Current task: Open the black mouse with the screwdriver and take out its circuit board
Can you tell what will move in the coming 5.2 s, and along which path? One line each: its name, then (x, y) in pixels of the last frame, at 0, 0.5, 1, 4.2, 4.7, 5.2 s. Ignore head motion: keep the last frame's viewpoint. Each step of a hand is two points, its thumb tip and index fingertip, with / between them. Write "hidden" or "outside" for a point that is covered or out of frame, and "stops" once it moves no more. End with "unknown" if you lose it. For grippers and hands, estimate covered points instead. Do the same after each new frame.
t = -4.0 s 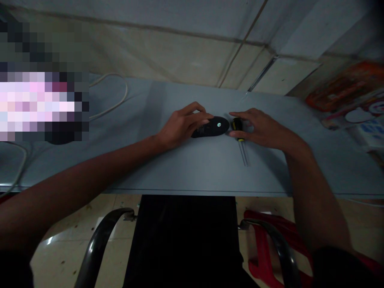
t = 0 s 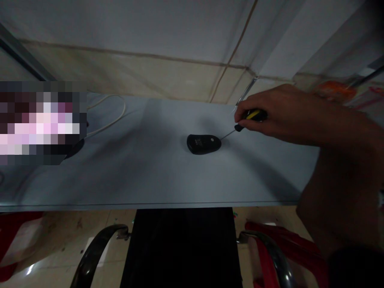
right hand: (241, 120)/(237, 126) (243, 120)/(240, 126) (243, 121)/(237, 121) (243, 127)/(240, 127) (243, 127)/(239, 128) (233, 121)/(232, 123)

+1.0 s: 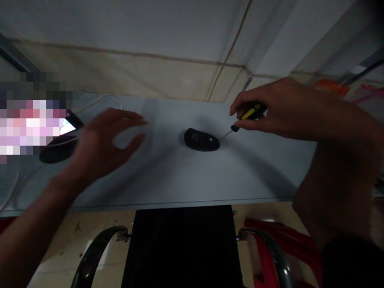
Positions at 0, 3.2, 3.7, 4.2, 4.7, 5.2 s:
right hand: (241, 119)/(235, 119) (241, 125)/(237, 126) (241, 125)/(237, 126) (230, 120)/(230, 122) (235, 120)/(232, 121) (235, 126)/(227, 121)

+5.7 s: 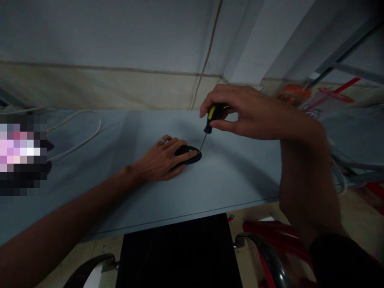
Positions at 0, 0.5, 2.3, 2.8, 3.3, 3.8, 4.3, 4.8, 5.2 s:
black mouse (base shell): (185, 154) (185, 154) (182, 156) (184, 154) (183, 155) (189, 154) (204, 160) (212, 183) (191, 161)
black and yellow screwdriver: (209, 125) (216, 145) (216, 157) stops
glossy black mouse top cover: hidden hidden hidden hidden hidden (190, 155) (205, 160) hidden hidden
right hand: (214, 125)/(203, 116) (212, 138)/(208, 126) (198, 163)/(192, 161) (193, 171)/(189, 164) (191, 165)/(181, 162) (189, 157)/(183, 153) (193, 143)/(191, 139) (195, 136)/(194, 141) (199, 137)/(197, 140)

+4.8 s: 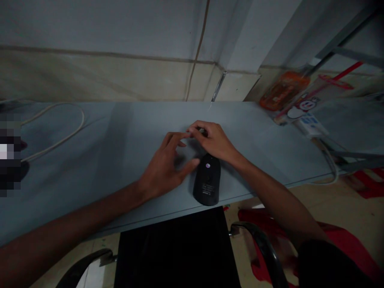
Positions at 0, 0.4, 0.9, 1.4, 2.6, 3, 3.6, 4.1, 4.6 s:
black mouse (base shell): (207, 178) (185, 155) (173, 149) (171, 145) (174, 152) (177, 153) (177, 156) (180, 152) (173, 154)
glossy black mouse top cover: hidden hidden hidden hidden (174, 148) (177, 149) (177, 151) (179, 143) (164, 133)
left hand: (199, 161)/(194, 138) (179, 166)/(193, 144) (167, 158)/(179, 138) (173, 154)/(171, 134) (172, 158)/(184, 146) (173, 161)/(191, 148) (175, 161)/(179, 131) (176, 155)/(177, 128) (164, 140)/(163, 124)
right hand: (189, 129)/(188, 135) (193, 130)/(191, 133) (191, 144)/(189, 144) (191, 143)/(190, 144) (197, 130)/(187, 126) (196, 130)/(188, 125) (181, 164)/(174, 141) (184, 153)/(178, 133) (190, 139)/(185, 139)

